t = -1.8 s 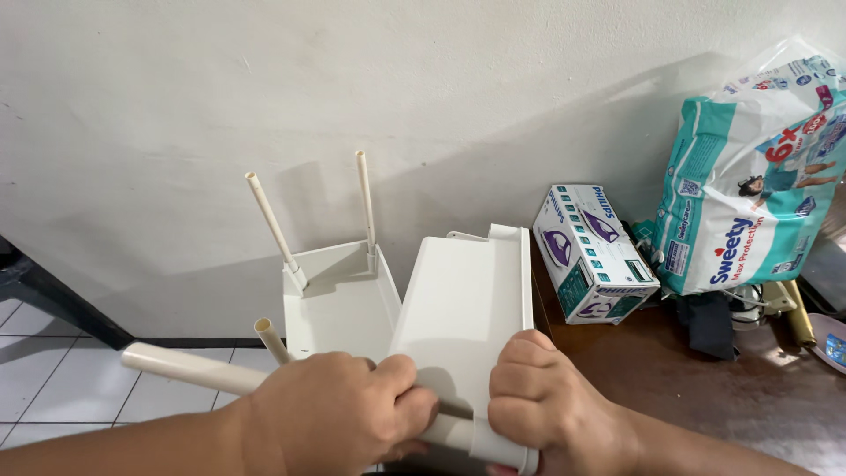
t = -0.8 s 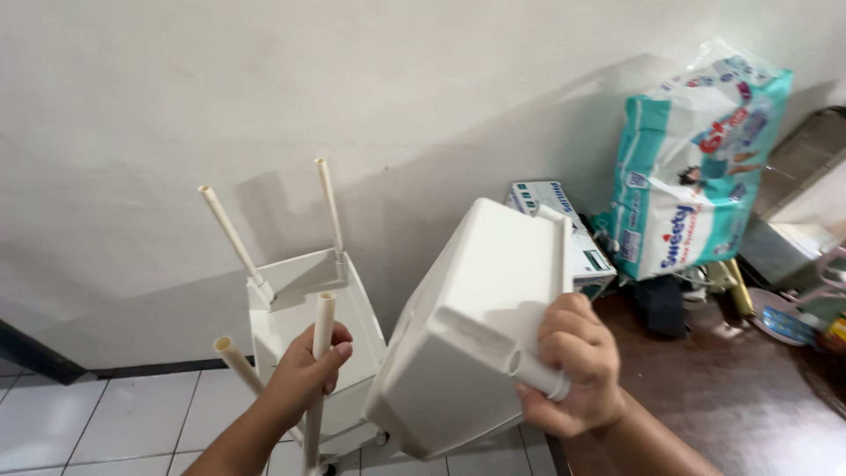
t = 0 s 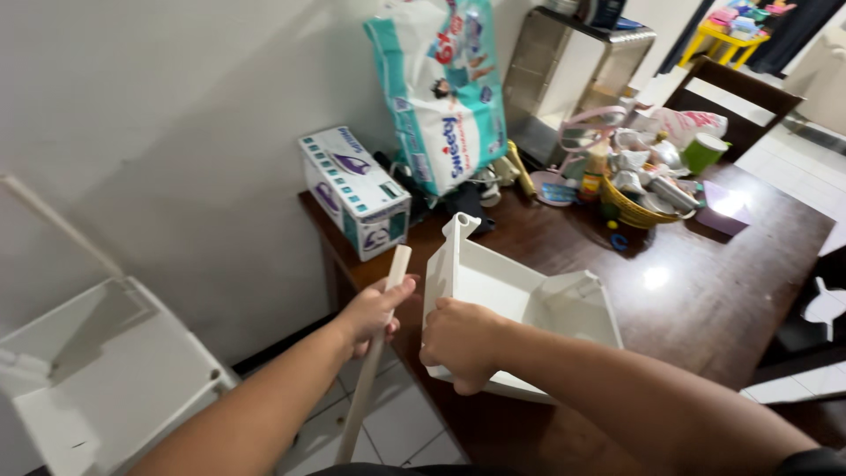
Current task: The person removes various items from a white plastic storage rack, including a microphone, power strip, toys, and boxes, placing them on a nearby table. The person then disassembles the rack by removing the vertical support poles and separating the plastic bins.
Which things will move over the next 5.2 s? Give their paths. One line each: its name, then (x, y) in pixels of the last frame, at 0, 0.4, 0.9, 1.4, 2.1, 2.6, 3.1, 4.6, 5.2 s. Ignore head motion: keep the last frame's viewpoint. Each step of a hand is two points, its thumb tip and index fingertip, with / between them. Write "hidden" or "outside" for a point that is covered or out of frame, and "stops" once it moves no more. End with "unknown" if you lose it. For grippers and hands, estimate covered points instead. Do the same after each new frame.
white plastic bin: (522, 315) (561, 308) (614, 290) (645, 258) (643, 257) (638, 252) (638, 252) hidden hidden
white plastic storage rack: (106, 377) (106, 377) (106, 377) (106, 377) (106, 377) (106, 377) (106, 377) (177, 359) (191, 381)
white plastic support pole: (374, 354) (431, 326) (471, 318) (473, 309) (469, 266) (466, 256) (474, 242) stops
white plastic support pole: (17, 472) (17, 472) (17, 472) (17, 472) (17, 472) (17, 472) (17, 472) (74, 256) (169, 233)
white plastic support pole: (61, 227) (61, 227) (61, 227) (61, 227) (61, 227) (61, 227) (61, 227) (61, 227) (200, 235)
left hand: (411, 281)/(417, 280) (463, 266)/(448, 267) (478, 265)/(473, 263) (469, 269)/(459, 271) (463, 272)/(477, 254) (473, 262)/(475, 241) (351, 344)/(352, 331) (168, 460)/(154, 468) (148, 473)/outside
right hand: (468, 380)/(450, 367) (516, 407)/(515, 401) (580, 331)/(568, 310) (701, 316)/(691, 313) (680, 313)/(705, 298) (693, 298)/(718, 283) (472, 266)/(468, 254) (127, 287)/(128, 286) (196, 255)/(203, 205)

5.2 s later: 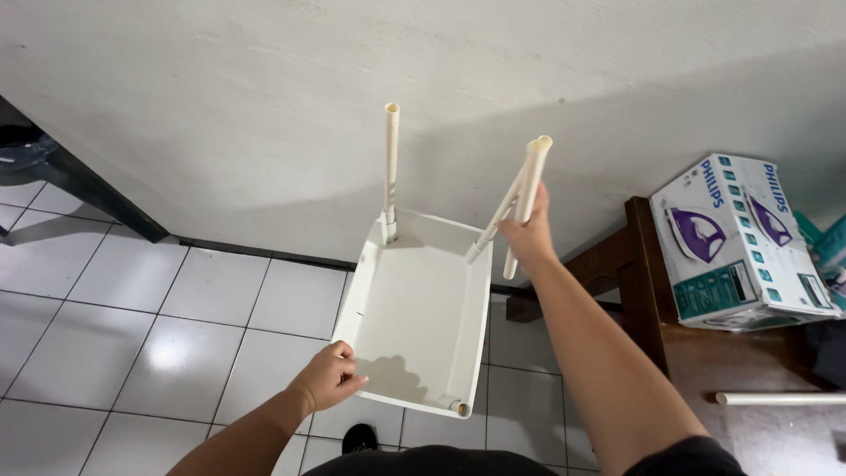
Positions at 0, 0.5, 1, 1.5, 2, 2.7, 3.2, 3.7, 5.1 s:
white plastic storage rack: (412, 315) (412, 313) (399, 327) (373, 339) (358, 337) (355, 315) (380, 328) (393, 340) (363, 352)
white plastic support pole: (526, 208) (533, 205) (553, 245) (538, 268) (542, 293) (800, 183) (656, 223) (485, 249) (472, 284)
white plastic support pole: (508, 201) (509, 206) (538, 239) (519, 275) (518, 291) (693, 185) (600, 231) (454, 246) (476, 259)
left hand: (363, 378)/(339, 386) (347, 365)/(331, 371) (322, 327)/(315, 324) (444, 328)/(445, 300) (504, 331)/(496, 295) (493, 325)/(492, 312) (516, 299)/(502, 270) (460, 311)/(453, 278) (473, 315)/(465, 300)
right hand: (505, 225)/(536, 179) (509, 215)/(518, 198) (527, 246)/(529, 240) (509, 288)/(508, 282) (497, 304)/(507, 302) (647, 218)/(663, 210) (593, 240)/(595, 232) (465, 291)/(459, 255) (492, 321)/(505, 291)

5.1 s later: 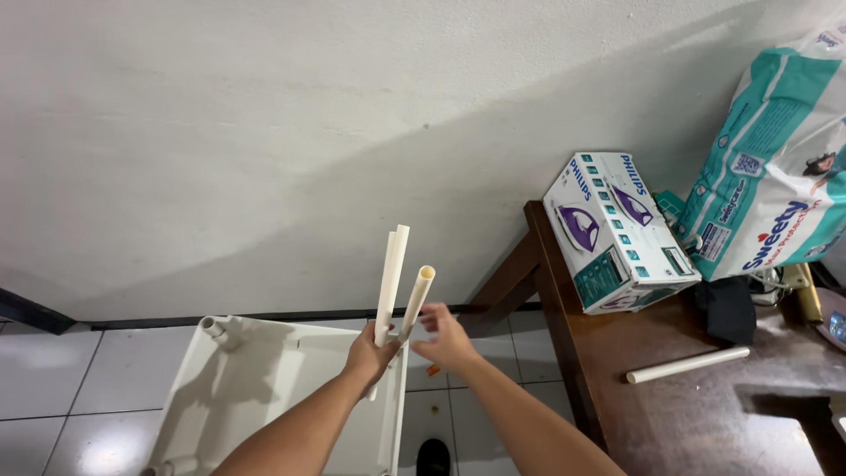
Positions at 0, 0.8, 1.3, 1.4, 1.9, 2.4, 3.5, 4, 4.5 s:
white plastic support pole: (687, 365) (687, 365) (687, 365) (687, 365) (687, 365) (687, 365) (687, 365) (671, 373) (680, 364)
white plastic support pole: (386, 312) (396, 310) (409, 315) (406, 311) (380, 306) (458, 382) (700, 422) (681, 379) (699, 374)
white plastic support pole: (394, 284) (423, 309) (417, 301) (420, 304) (402, 311) (474, 381) (700, 431) (678, 390) (694, 385)
white plastic support pole: (415, 304) (419, 329) (489, 245) (485, 208) (471, 290) (488, 385) (705, 435) (688, 401) (703, 394)
left hand: (396, 343)/(389, 328) (410, 367)/(403, 347) (410, 362)/(406, 345) (409, 363)/(403, 354) (417, 350)/(416, 340) (473, 446)/(477, 442) (635, 404)/(628, 401) (615, 386)/(601, 377) (622, 408)/(620, 362)
right hand: (412, 346)/(423, 313) (387, 347)/(409, 354) (432, 276)/(435, 287) (445, 232)/(464, 249) (453, 282)/(450, 283) (473, 369)/(462, 354) (705, 412)/(712, 414) (689, 396)/(713, 406) (687, 404)/(714, 392)

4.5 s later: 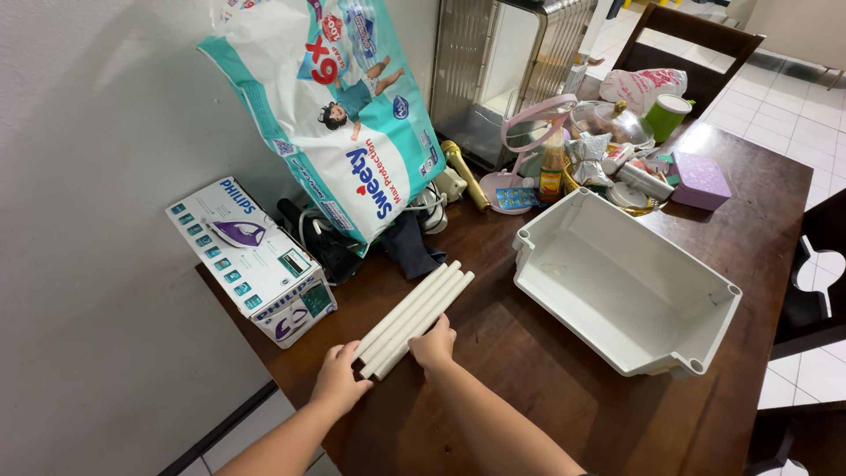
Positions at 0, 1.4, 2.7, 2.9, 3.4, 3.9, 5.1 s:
white plastic support pole: (398, 311) (372, 298) stops
white plastic support pole: (410, 312) (382, 304) stops
white plastic support pole: (412, 324) (389, 312) stops
white plastic support pole: (424, 325) (398, 317) stops
left hand: (371, 386)/(357, 342) outside outside outside outside outside outside
right hand: (413, 345)/(441, 313) outside outside outside outside outside outside

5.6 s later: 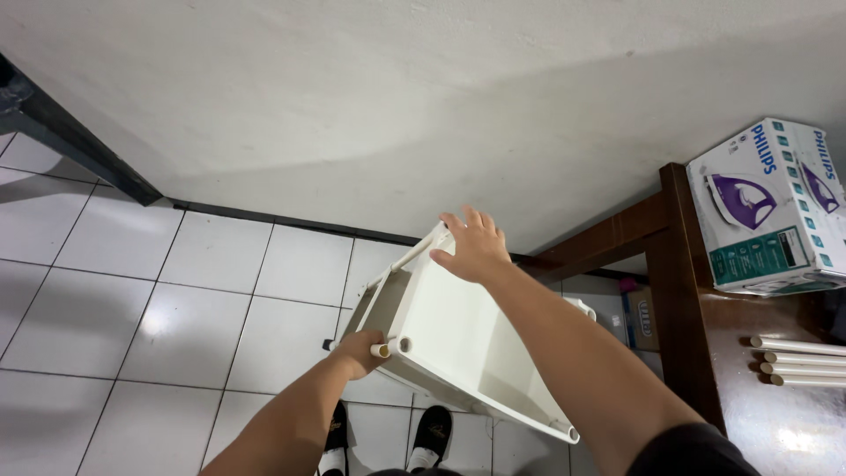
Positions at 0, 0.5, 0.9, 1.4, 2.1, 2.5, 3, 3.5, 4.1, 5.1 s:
white plastic storage rack: (449, 337) (474, 337) (474, 344) (483, 352) (490, 356) (481, 357) (440, 340) (414, 346) (450, 348) (454, 351)
left hand: (389, 355)/(384, 348) (361, 334)/(376, 315) (390, 288)/(395, 276) (398, 325)/(401, 319) (402, 321)/(405, 322) (408, 326)/(419, 320) (435, 324)/(432, 320) (429, 343)/(425, 338) (430, 349)/(428, 343) (446, 345)/(444, 342)
right hand: (433, 258)/(443, 220) (426, 276)/(409, 237) (410, 272)/(388, 264) (403, 321)/(377, 310) (409, 316)/(401, 310) (424, 334)/(421, 326) (504, 349)/(510, 335) (486, 363)/(499, 342) (484, 374)/(494, 349) (502, 380)/(514, 355)

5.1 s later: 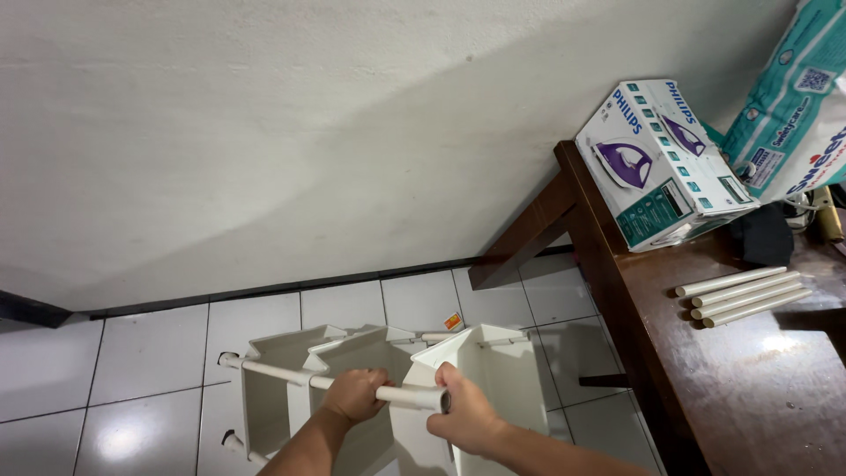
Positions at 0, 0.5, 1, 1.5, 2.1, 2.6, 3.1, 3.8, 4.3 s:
white plastic storage rack: (390, 399) (367, 403) (361, 405) (366, 409) (381, 408) (402, 350) (427, 326) (446, 337) (324, 378)
left hand: (388, 390)/(386, 387) (388, 387)/(382, 383) (384, 394)/(380, 389) (370, 404)/(365, 400) (350, 384)/(338, 388) (373, 422)/(370, 405) (318, 370)/(311, 351) (357, 373)/(357, 362) (358, 378)/(351, 364)
right hand: (434, 420)/(442, 389) (435, 408)/(440, 379) (406, 393)/(420, 382) (414, 405)/(416, 407) (412, 375)/(420, 384) (420, 367)/(413, 369) (469, 417)/(463, 414) (556, 397)/(546, 391) (400, 349)/(411, 346)

